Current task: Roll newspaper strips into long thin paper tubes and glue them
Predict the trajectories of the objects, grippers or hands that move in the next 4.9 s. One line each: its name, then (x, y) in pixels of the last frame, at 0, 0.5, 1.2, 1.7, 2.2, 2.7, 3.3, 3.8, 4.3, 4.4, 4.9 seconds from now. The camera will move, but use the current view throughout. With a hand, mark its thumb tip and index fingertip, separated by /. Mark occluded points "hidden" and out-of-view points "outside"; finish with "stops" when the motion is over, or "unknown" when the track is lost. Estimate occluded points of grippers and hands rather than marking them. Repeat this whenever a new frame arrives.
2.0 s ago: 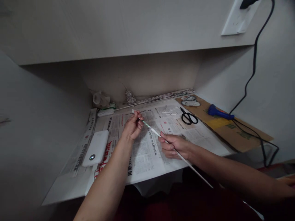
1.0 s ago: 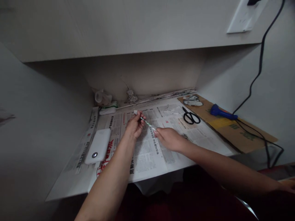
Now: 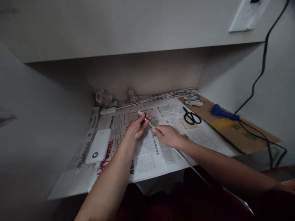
long thin twisted newspaper strip: (175, 150) (172, 146) (173, 145) (171, 144) (160, 133) (169, 140) (168, 141) (161, 135) (157, 130) (155, 129) (169, 145)
left hand: (145, 114)/(146, 114) (143, 112)/(145, 113) (140, 111)/(143, 113) (139, 111)/(142, 111) (138, 111)/(141, 112) (133, 110)/(137, 111) (133, 111)/(137, 111) (134, 110)/(138, 111) (136, 111)/(140, 113) stops
right hand: (153, 130)/(157, 135) (154, 126)/(154, 134) (154, 129)/(153, 136) (154, 126)/(154, 135) (161, 135)/(163, 143) (173, 143)/(175, 152) (170, 142)/(168, 148) (162, 136)/(163, 143) (156, 133)/(158, 135) (154, 131)/(155, 135) (150, 125)/(150, 134)

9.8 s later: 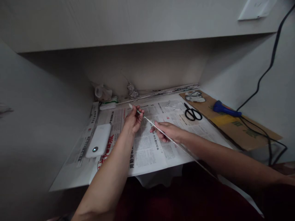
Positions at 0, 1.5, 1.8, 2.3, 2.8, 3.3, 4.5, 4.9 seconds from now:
long thin twisted newspaper strip: (170, 139) (164, 132) (174, 140) (173, 141) (171, 140) (160, 129) (148, 118) (166, 135)
left hand: (134, 106)/(139, 107) (131, 106)/(136, 106) (131, 107)/(135, 107) (128, 106)/(133, 106) (129, 106)/(134, 107) (133, 105)/(137, 107) (138, 108)/(142, 109) (139, 107)/(143, 108)
right hand: (154, 123)/(153, 131) (162, 136)/(165, 136) (173, 134)/(171, 146) (176, 141)/(175, 152) (174, 136)/(170, 148) (162, 131)/(162, 140) (148, 119)/(149, 121) (147, 116)/(147, 123)

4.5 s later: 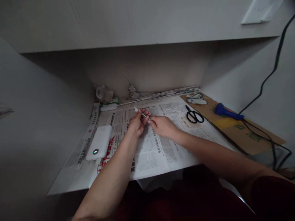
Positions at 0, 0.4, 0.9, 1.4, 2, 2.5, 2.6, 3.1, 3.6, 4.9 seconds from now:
long thin twisted newspaper strip: (150, 120) (169, 138) (170, 141) (169, 137) (171, 139) (170, 137) (171, 139) (170, 142) (171, 143) (172, 141)
left hand: (140, 110)/(144, 110) (141, 109)/(145, 110) (143, 110)/(146, 110) (143, 111)/(146, 111) (146, 110)/(148, 111) (146, 110)/(149, 111) (146, 110)/(149, 111) (146, 110)/(149, 111) (145, 110)/(148, 111) (141, 109)/(144, 110)

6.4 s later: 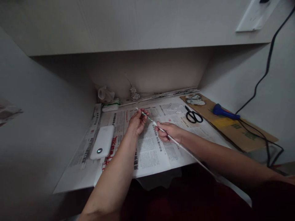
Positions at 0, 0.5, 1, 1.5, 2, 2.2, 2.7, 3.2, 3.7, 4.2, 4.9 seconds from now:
long thin twisted newspaper strip: (173, 140) (173, 138) (177, 138) (175, 138) (163, 132) (162, 130) (158, 125) (171, 137) (170, 139) (170, 140) (156, 125)
left hand: (140, 109)/(143, 110) (138, 108)/(140, 109) (136, 109)/(139, 109) (135, 109)/(139, 109) (136, 108)/(140, 109) (136, 109)/(140, 109) (138, 109)/(141, 110) (139, 109)/(143, 110) (139, 109)/(143, 110) (139, 109)/(143, 109) (134, 109)/(139, 109)
right hand: (157, 121)/(157, 130) (165, 126)/(164, 137) (178, 133)/(175, 145) (178, 138)/(174, 145) (163, 134)/(162, 140) (162, 132)/(162, 138) (157, 127)/(158, 132) (150, 119)/(149, 126) (151, 118)/(152, 125) (151, 119)/(153, 126) (154, 127)/(158, 132)

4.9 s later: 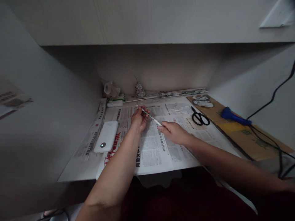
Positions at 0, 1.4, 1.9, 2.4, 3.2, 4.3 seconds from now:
long thin twisted newspaper strip: (161, 125) (174, 141) (179, 136) (179, 139) (178, 140) (179, 144)
left hand: (140, 106)/(145, 107) (148, 106)/(151, 108) (154, 109)/(156, 109) (157, 111)/(158, 111) (157, 112)/(158, 111) (164, 115)/(162, 113)
right hand: (159, 126)/(162, 131) (152, 115)/(154, 122) (158, 115)/(160, 123) (158, 115)/(160, 123) (158, 114)/(159, 123) (161, 112)/(164, 115)

